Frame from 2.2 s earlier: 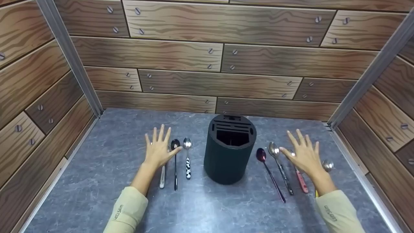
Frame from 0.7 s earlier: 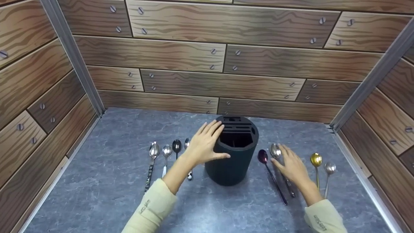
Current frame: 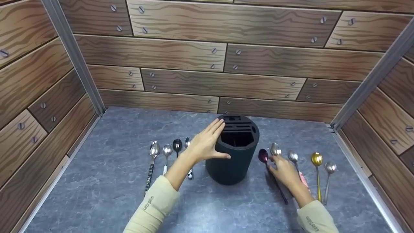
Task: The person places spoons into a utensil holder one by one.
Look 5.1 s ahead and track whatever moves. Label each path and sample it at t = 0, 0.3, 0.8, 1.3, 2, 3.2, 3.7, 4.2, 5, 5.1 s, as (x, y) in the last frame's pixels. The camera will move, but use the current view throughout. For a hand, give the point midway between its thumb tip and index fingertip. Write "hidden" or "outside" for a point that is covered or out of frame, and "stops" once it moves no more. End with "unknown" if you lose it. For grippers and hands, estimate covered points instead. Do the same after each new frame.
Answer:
dark purple metallic spoon: (271, 173) (271, 173) (271, 172) (270, 171) (270, 172) (274, 168) (278, 165) (280, 158) (282, 147) (282, 146)
right hand: (274, 163) (276, 168) (276, 173) (277, 172) (277, 174) (280, 172) (280, 167) (283, 160) (287, 149) (287, 148)

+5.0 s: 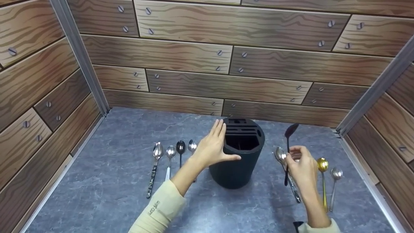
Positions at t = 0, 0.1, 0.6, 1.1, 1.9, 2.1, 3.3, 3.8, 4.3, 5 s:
dark purple metallic spoon: (288, 152) (288, 151) (287, 144) (284, 134) (279, 129) (279, 126) (255, 127) (238, 142) stops
right hand: (293, 154) (293, 152) (292, 146) (288, 137) (284, 133) (284, 129) (262, 130) (266, 137) (275, 139) (286, 145)

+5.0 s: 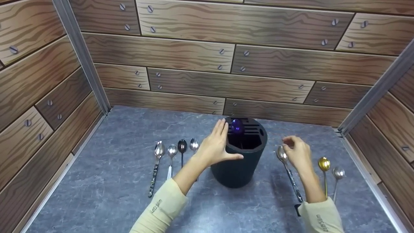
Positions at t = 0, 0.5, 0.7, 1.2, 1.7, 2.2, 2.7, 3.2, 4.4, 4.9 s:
large silver spoon with dark handle: (290, 174) (290, 174) (290, 174) (290, 174) (289, 172) (289, 171) (289, 172) (288, 170) (287, 157) (287, 152)
right hand: (288, 144) (290, 152) (292, 156) (293, 165) (292, 171) (293, 172) (292, 174) (293, 172) (290, 157) (291, 151)

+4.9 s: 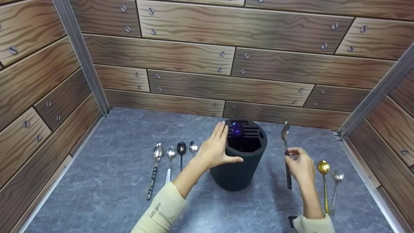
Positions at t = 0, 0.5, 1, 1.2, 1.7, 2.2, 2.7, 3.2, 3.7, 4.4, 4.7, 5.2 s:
large silver spoon with dark handle: (287, 155) (287, 151) (288, 148) (288, 147) (289, 144) (291, 139) (294, 130) (286, 123) (268, 126) (251, 131) (240, 138) (240, 138)
right hand: (291, 155) (291, 151) (292, 149) (292, 149) (293, 147) (294, 142) (295, 136) (287, 129) (271, 130) (256, 137) (256, 137) (263, 136)

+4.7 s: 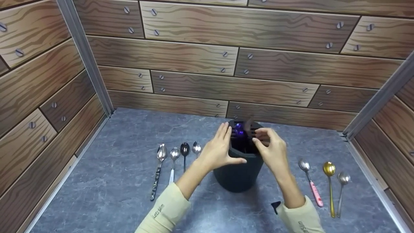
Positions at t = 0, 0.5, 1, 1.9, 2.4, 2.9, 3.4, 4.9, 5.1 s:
right hand: (259, 138) (266, 137) (273, 138) (287, 148) (298, 153) (307, 159) (310, 167) (314, 184) (314, 183)

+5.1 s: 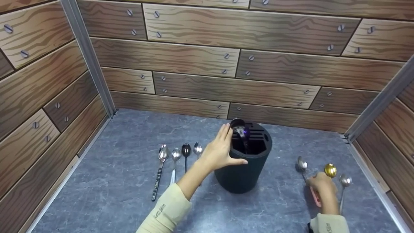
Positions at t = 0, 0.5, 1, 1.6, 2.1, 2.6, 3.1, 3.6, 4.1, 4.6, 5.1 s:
silver spoon with pink handle: (309, 183) (308, 178) (310, 175) (314, 167) (313, 161) (307, 156) hidden (297, 139) (279, 134) (272, 130) (268, 132)
right hand: (315, 184) (311, 181) (311, 176) (314, 169) (312, 162) (307, 156) (303, 150) (294, 140) (278, 137) (275, 135) (270, 137)

